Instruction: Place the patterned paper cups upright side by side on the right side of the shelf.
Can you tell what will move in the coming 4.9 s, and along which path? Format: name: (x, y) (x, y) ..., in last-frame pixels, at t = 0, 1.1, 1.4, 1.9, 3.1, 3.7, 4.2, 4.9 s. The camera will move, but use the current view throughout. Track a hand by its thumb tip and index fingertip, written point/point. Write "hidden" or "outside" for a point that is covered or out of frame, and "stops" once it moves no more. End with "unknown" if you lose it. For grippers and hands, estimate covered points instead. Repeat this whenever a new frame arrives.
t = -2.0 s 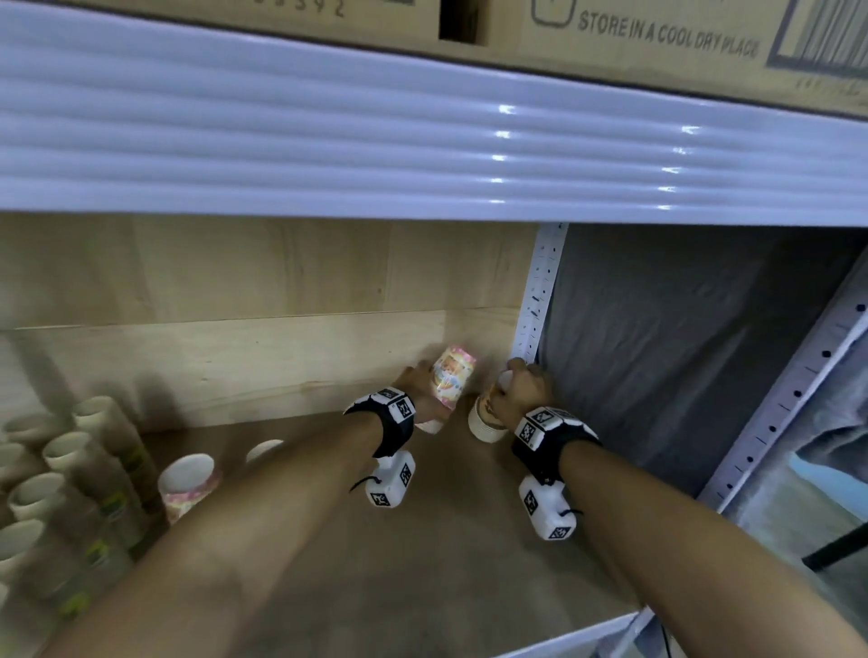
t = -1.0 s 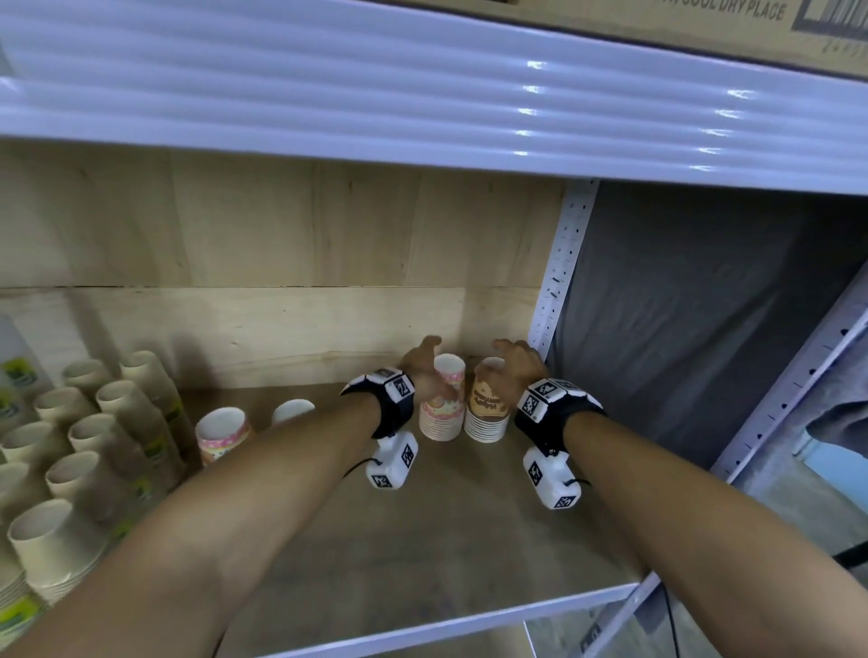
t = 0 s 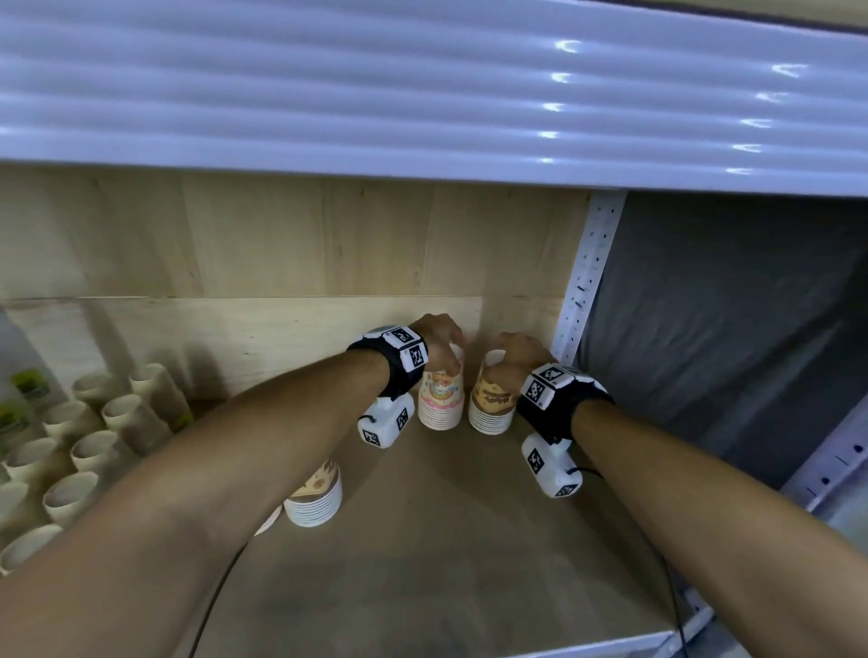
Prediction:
pink patterned paper cup stack: (441, 396) (430, 385) (422, 374) stops
brown patterned paper cup stack: (492, 397) (472, 380) (471, 362) stops
pink patterned paper cup stack: (267, 520) (267, 520) (267, 520) (267, 520) (237, 509) (381, 446) (434, 420) (441, 425)
brown patterned paper cup stack: (313, 495) (313, 495) (313, 495) (313, 495) (313, 496) (462, 437) (482, 421) (489, 422)
left hand: (456, 366)/(460, 335) (444, 358)/(435, 318) (414, 332)/(410, 304) (293, 375)/(298, 343) (264, 430)/(265, 405) (394, 390)/(397, 360) (442, 386)/(440, 363) (452, 385)/(439, 359)
right hand: (485, 369)/(493, 354) (465, 353)/(470, 337) (473, 345)/(492, 317) (348, 357)/(352, 338) (308, 436)/(324, 420) (441, 392)/(460, 377) (469, 381)/(468, 360) (472, 383)/(479, 374)

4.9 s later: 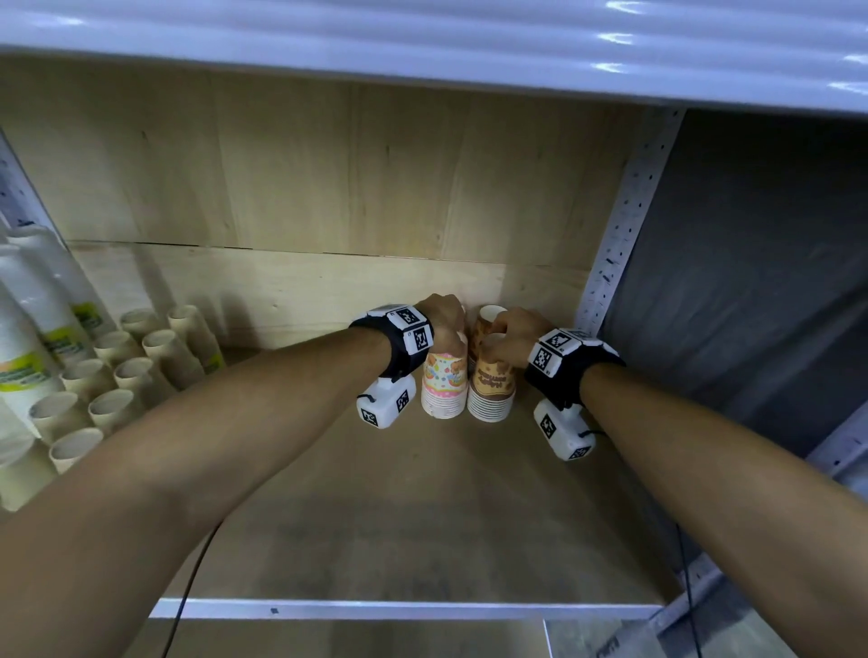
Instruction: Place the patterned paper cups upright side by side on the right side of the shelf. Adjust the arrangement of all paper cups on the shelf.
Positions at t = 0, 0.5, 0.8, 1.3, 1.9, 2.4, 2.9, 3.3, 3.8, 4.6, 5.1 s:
pink patterned paper cup stack: (445, 381) (444, 380) (445, 379) (444, 379) hidden hidden (371, 379) stops
brown patterned paper cup stack: (492, 383) (492, 381) (493, 378) (492, 378) (428, 406) stops
tan paper cup stack: (19, 472) (19, 472) (19, 472) (19, 472) (19, 472) (19, 472) (36, 518) (30, 525) (64, 519) (240, 358) (275, 325)
tan paper cup stack: (77, 450) (77, 450) (77, 450) (77, 450) (77, 450) (77, 450) (98, 511) (87, 521) (107, 520) (278, 374) (287, 323)
left hand: (464, 348)/(454, 323) (463, 346)/(459, 321) (461, 344)/(459, 323) (462, 343)/(458, 320) (321, 305)/(326, 281) (18, 368)/(44, 359) outside/(24, 427) (9, 486)/(30, 452) (33, 461)/(78, 433) (237, 308)/(254, 296) (278, 289)/(284, 277)
right hand: (485, 348)/(493, 341) (492, 349)/(493, 339) (493, 347)/(491, 337) (492, 348)/(491, 338) (336, 301)/(342, 279) (84, 393)/(95, 376) (20, 476)/(41, 441) (52, 481)/(63, 450) (109, 456)/(112, 424) (316, 329)/(322, 312) (332, 299)/(334, 288)

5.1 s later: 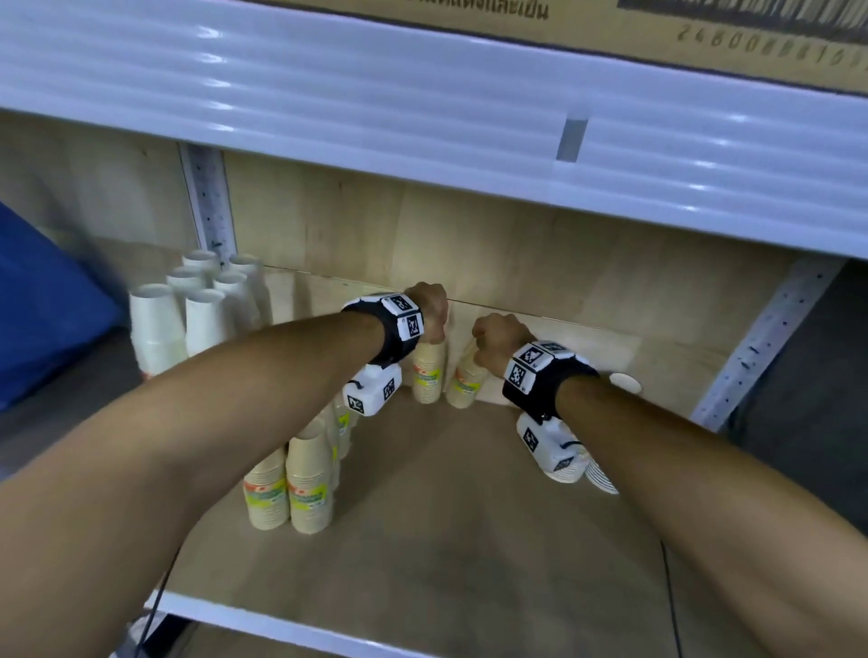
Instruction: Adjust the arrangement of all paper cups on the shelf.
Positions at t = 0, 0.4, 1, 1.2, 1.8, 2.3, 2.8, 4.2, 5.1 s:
tan paper cup stack: (266, 491) (266, 491) (266, 491) (266, 491) (266, 491) (237, 501) (238, 505) (401, 416) (426, 388)
tan paper cup stack: (309, 479) (309, 479) (309, 479) (309, 479) (309, 479) (297, 493) (294, 502) (468, 432) (488, 387)
left hand: (435, 335)/(438, 324) (438, 329)/(440, 329) (443, 335)/(442, 333) (445, 329)/(444, 320) (352, 338)/(358, 327) (260, 417)/(277, 402) (265, 450)/(278, 428) (410, 380)/(429, 364) (435, 357)/(447, 344)
right hand: (484, 352)/(480, 340) (473, 353)/(468, 344) (474, 346)/(469, 324) (475, 343)/(473, 316) (368, 365)/(366, 345) (289, 441)/(297, 410) (291, 460)/(305, 442) (482, 396)/(478, 380) (497, 359)/(496, 345)

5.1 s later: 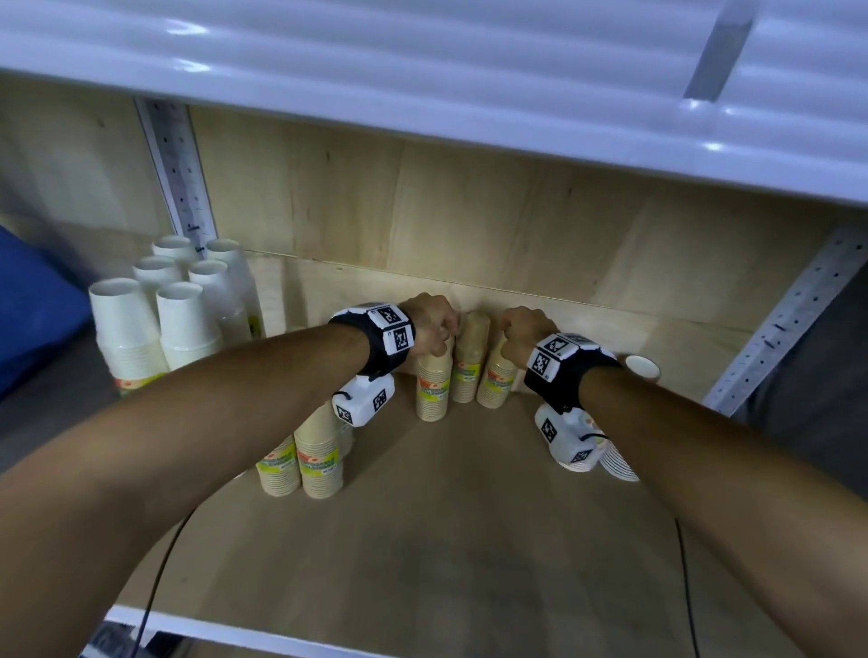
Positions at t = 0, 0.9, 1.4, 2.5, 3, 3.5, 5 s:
tan paper cup stack: (498, 376) (499, 370) hidden (453, 400) stops
tan paper cup stack: (278, 467) (278, 467) (278, 467) (254, 466) (271, 463) (380, 433) (467, 390)
tan paper cup stack: (320, 454) (320, 454) (320, 454) (310, 462) (329, 462) (431, 446) (501, 397)
left hand: (440, 347)/(453, 331) (445, 346)/(458, 324) (379, 320)/(390, 292) (263, 406)/(277, 409) (296, 409)/(305, 396) (393, 381)/(406, 363) (482, 353)/(484, 347)
right hand: (507, 346)/(505, 330) (509, 323)/(514, 311) (432, 322)/(436, 307) (295, 412)/(308, 403) (313, 408)/(335, 393) (433, 382)/(447, 374) (506, 352)/(500, 340)

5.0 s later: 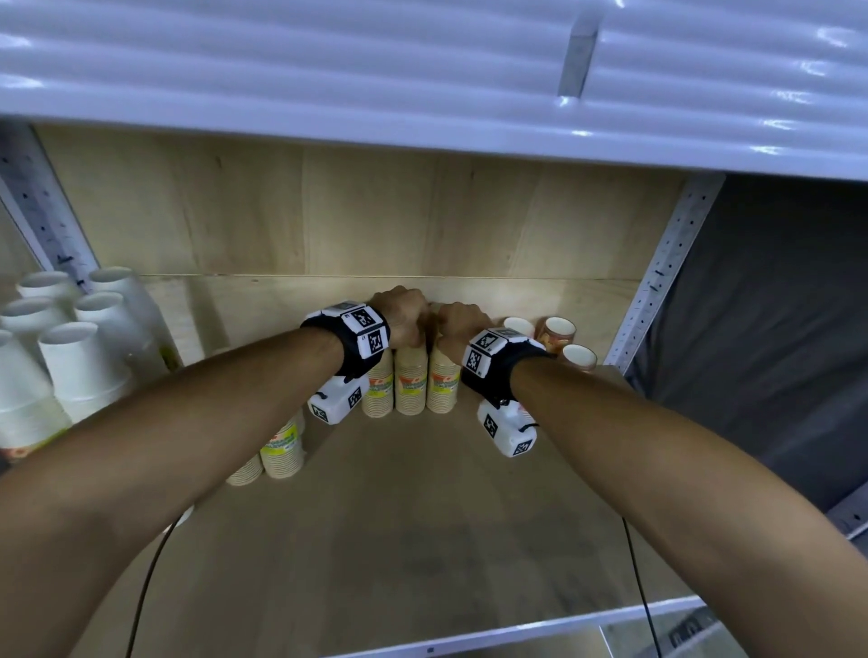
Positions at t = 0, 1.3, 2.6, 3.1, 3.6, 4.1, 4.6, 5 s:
tan paper cup stack: (411, 379) hidden (413, 341) stops
tan paper cup stack: (443, 379) (447, 347) stops
tan paper cup stack: (244, 471) (244, 471) (207, 472) (287, 442) (361, 427) (372, 425) (372, 434) (419, 477)
tan paper cup stack: (282, 449) (282, 449) (274, 450) (350, 421) (412, 411) stops
left hand: (418, 340)/(419, 334) (252, 354)/(253, 330) (237, 385)/(238, 389) (305, 364)/(308, 341) (371, 355)/(379, 344) (381, 359)/(382, 351) (389, 359)/(389, 355) (356, 326)/(354, 300)
right hand: (441, 335)/(432, 325) (264, 365)/(270, 339) (267, 385)/(275, 388) (348, 362)/(356, 350) (411, 356)/(417, 349) (414, 359)/(419, 360) (408, 352)/(409, 356) (398, 317)/(402, 306)

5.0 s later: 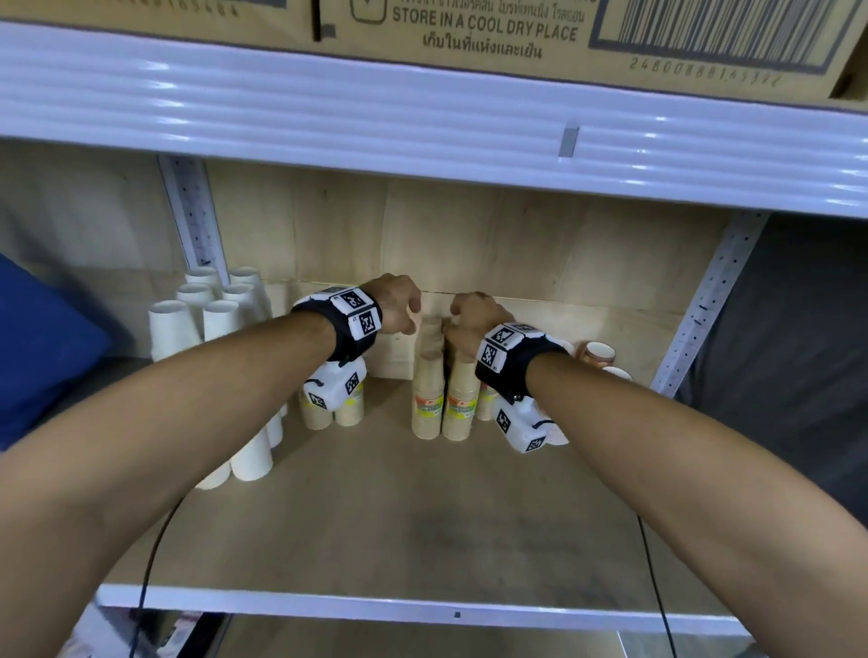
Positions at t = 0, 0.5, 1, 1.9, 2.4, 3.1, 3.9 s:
tan paper cup stack: (315, 411) (315, 411) (318, 389) (320, 413) (398, 442) (476, 433) (476, 426)
tan paper cup stack: (349, 406) (349, 406) (351, 380) (362, 408) (441, 457) (530, 437) (514, 406)
left hand: (417, 326)/(417, 306) (328, 320)/(337, 306) (313, 348)/(318, 333) (322, 374)/(330, 356) (405, 391)/(411, 371) (475, 401)/(477, 380) (483, 393)/(475, 381)
right hand: (452, 322)/(456, 314) (372, 319)/(377, 299) (339, 348)/(339, 328) (375, 359)/(371, 355) (434, 390)/(435, 376) (515, 391)/(511, 379) (500, 364)/(497, 365)

